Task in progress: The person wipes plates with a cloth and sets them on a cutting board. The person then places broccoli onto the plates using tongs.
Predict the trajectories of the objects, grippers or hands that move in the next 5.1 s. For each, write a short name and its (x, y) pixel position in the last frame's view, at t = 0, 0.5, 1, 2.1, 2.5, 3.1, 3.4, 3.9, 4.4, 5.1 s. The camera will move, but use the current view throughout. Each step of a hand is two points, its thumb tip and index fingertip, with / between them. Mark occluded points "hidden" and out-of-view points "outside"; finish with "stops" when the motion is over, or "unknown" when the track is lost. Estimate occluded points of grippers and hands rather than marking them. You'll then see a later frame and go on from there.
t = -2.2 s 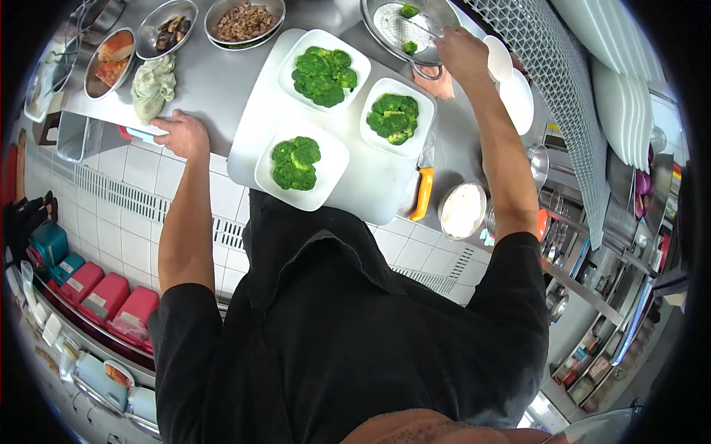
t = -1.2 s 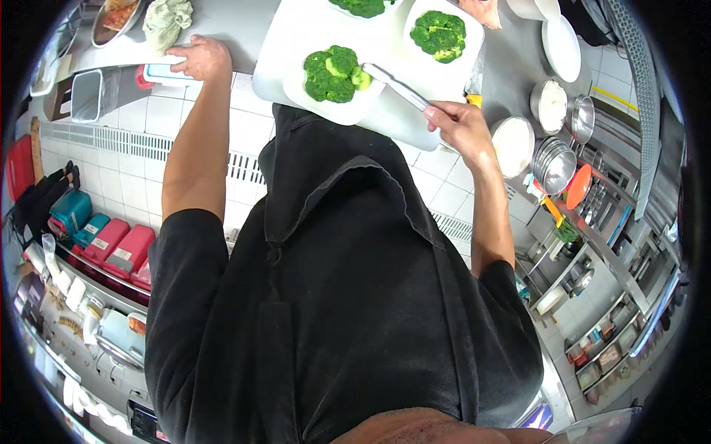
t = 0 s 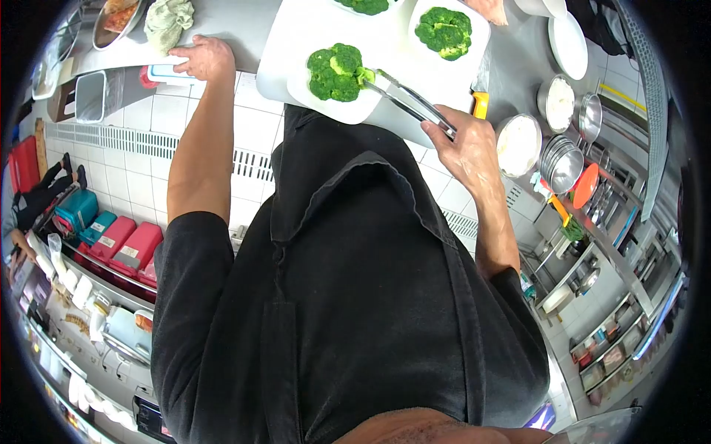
metal tongs: (411, 103) (391, 111) (406, 103) outside (409, 72) (402, 104) (418, 89) (412, 82) (414, 106) (413, 71)
left hand: (197, 39)/(170, 57) (197, 38)/(170, 56) (197, 38)/(170, 56) (197, 38)/(169, 56) (201, 42)/(169, 57) (268, 207)/(258, 209) (293, 217)/(287, 219) (304, 224)/(302, 224) stops
right hand: (430, 125)/(438, 112) (410, 138)/(417, 119) (422, 131)/(429, 114) outside (433, 87)/(444, 78) (421, 121)/(425, 108) (439, 106)/(440, 89) (434, 98)/(433, 77) (443, 125)/(444, 104) (439, 63)/(453, 66)

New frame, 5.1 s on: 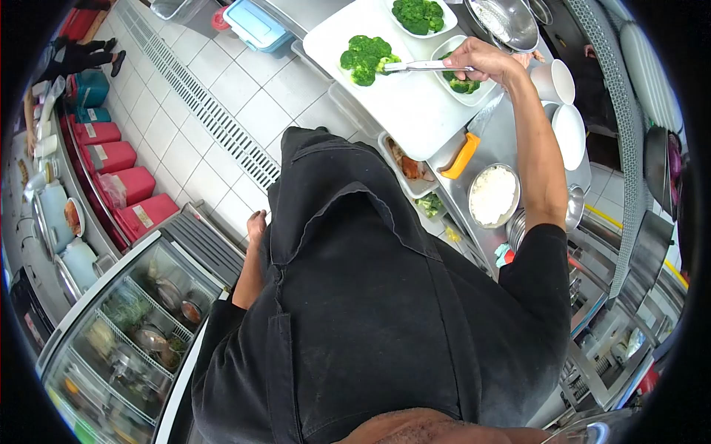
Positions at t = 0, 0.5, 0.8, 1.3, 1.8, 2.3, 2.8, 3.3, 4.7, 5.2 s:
metal tongs: (424, 65) (423, 62) (385, 77) (404, 50) (409, 89) (496, 93) (467, 38) (464, 29) (440, 51) (382, 79)
broccoli floret: hidden hidden hidden hidden hidden hidden hidden (442, 15) (394, 34) hidden
left hand: (262, 208)/(261, 209) (264, 209)/(263, 210) (263, 203)/(259, 204) (264, 208)/(264, 208) (262, 201)/(263, 197) (264, 205)/(258, 187) (266, 236)/(267, 206) (280, 230)/(281, 199) (286, 234)/(283, 202) (286, 240)/(286, 208)
right hand: (446, 65)/(456, 74) (448, 65)/(454, 68) (409, 88)/(414, 79) (421, 61)/(425, 52) (420, 109)/(426, 95) (498, 110)/(503, 110) (474, 50)/(482, 53) (466, 42)/(476, 45) (455, 66)/(459, 63) (401, 95)/(405, 86)

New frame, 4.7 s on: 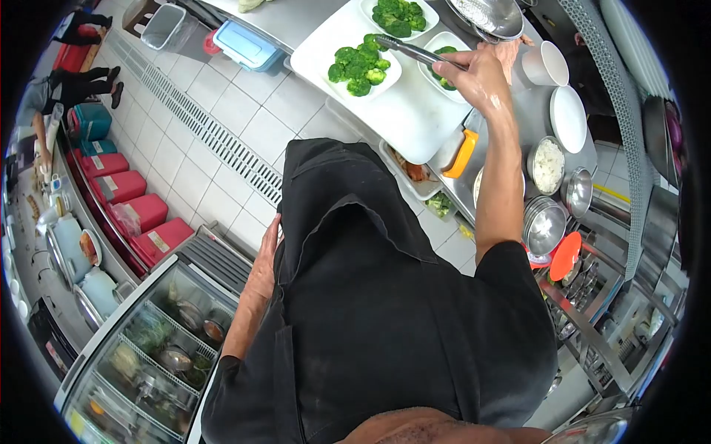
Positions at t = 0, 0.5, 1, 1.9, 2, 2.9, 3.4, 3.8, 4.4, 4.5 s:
metal tongs: (420, 53) (367, 91) (432, 131) (428, 114) (428, 114) (428, 114) (428, 114) (423, 121) (420, 95) (327, 57)
small white square dish of broccoli: (449, 68) (449, 68) (449, 68) (485, 75) (509, 87) (534, 98) stops
left hand: (295, 250)/(289, 220) (296, 256)/(293, 224) (292, 240)/(297, 210) (270, 180)/(283, 156) (269, 181)/(281, 158) (237, 194)/(250, 181) (327, 59)/(324, 54) (318, 70)/(326, 64) (334, 118)/(346, 90) (333, 101)/(348, 80)
right hand: (437, 66)/(442, 62) (388, 104)/(392, 94) (438, 153)/(450, 144) (489, 105)/(482, 101) (507, 114)/(500, 108) (442, 106)/(448, 107) (445, 90)/(451, 92) (422, 151)/(435, 143) (385, 157)/(390, 137) (342, 129)/(348, 105)

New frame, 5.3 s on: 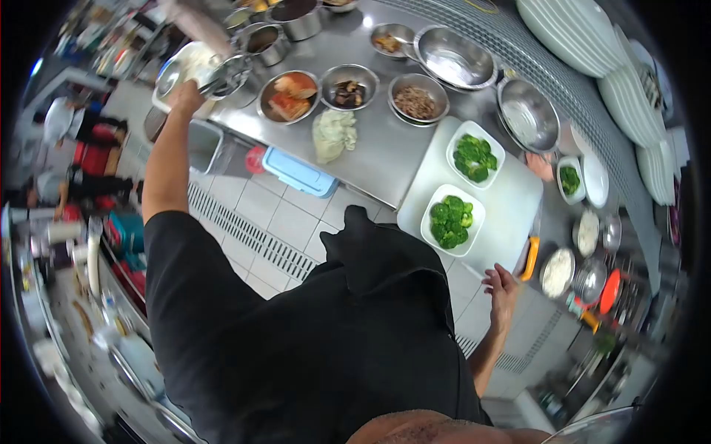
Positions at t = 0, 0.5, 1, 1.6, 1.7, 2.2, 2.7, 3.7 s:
steel bowl of kimchi: (289, 97) (289, 97) (301, 71) (325, 38) (325, 38) (324, 37) stops
steel bowl with pale food: (339, 4) (339, 4) (339, 4) (339, 4) (339, 4) (339, 4) (389, 42) (446, 101)
left hand: (200, 99)/(194, 93) (255, 100)/(254, 103) (288, 89)/(281, 84) (294, 74)/(289, 74) (292, 98)/(288, 96) (341, 45)/(342, 44) (366, 17)/(371, 18) (414, 103)/(410, 96)
right hand: (494, 272)/(495, 265) (454, 293)/(451, 291) (426, 310)/(424, 308) (414, 321)/(412, 319) (411, 319)/(409, 317) (416, 329)/(413, 326) (370, 358)/(373, 354) (422, 365)/(420, 361)

